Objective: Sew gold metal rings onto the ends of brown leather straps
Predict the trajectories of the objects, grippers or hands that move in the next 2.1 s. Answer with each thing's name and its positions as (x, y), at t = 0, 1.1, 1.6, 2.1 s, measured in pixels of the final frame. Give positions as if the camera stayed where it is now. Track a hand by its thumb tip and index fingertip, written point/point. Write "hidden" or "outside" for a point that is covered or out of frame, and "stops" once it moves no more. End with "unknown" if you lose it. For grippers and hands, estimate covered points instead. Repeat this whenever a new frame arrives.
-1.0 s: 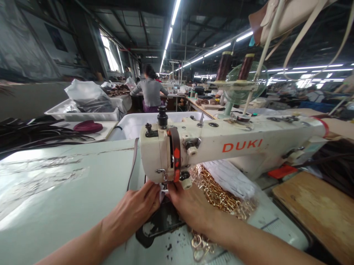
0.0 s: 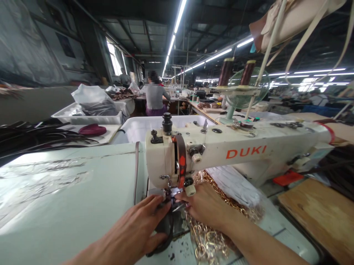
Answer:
brown leather strap: (136, 184) (115, 221) (111, 229) (110, 229)
metal thread snips: (179, 207) (182, 212) stops
left hand: (160, 232)/(173, 206) outside/(174, 220) outside/(174, 221) outside/(174, 221)

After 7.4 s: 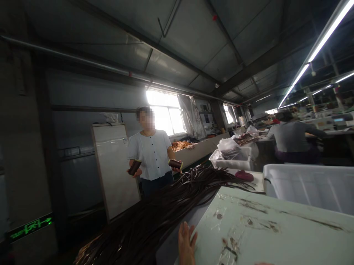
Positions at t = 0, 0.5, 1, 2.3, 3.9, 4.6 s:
brown thread spool: (175, 164) (175, 164) (175, 164) (209, 205) (207, 204) (284, 242)
brown thread spool: (134, 168) (134, 168) (134, 168) (134, 168) hidden (252, 219)
left hand: (183, 225)/(180, 223) (99, 256)/(125, 231) (192, 215)/(181, 205) (205, 206)/(199, 203) unknown

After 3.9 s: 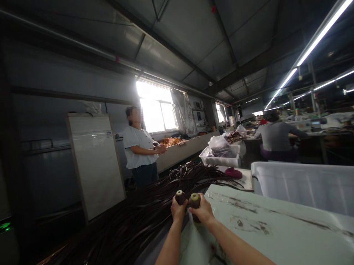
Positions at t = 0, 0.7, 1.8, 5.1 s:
brown thread spool: (195, 206) (267, 250) hidden outside
right hand: (191, 211)/(193, 195) (271, 257)/(256, 222) unknown

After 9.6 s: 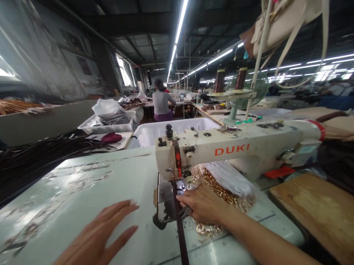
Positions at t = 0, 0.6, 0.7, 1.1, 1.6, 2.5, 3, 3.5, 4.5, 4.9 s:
brown leather strap: (179, 221) (179, 222) (185, 227) (183, 236) (180, 213) (175, 193) (175, 186) (174, 187) (151, 171) (146, 164)
metal thread snips: (186, 212) (191, 217) (191, 215) hidden hidden (195, 198) (196, 198) (194, 198) stops
right hand: (184, 204)/(181, 203) (187, 209)/(187, 210) (183, 217)/(183, 216) outside outside/(177, 258) (188, 193)/(195, 196) (187, 193)/(195, 196) (188, 194)/(193, 197) (187, 195)/(190, 197) (188, 196)/(189, 196)

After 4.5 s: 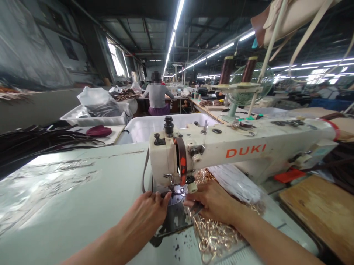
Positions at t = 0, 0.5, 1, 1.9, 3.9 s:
brown leather strap: (144, 173) (138, 165) (141, 180) (143, 212) (142, 225)
left hand: (154, 207)/(169, 193) (157, 196)/(171, 197) (162, 230)/(174, 196) outside/(182, 219) outside/(179, 217)
right hand: (188, 204)/(191, 205) (188, 205)/(189, 204) (188, 204)/(189, 203) outside unknown

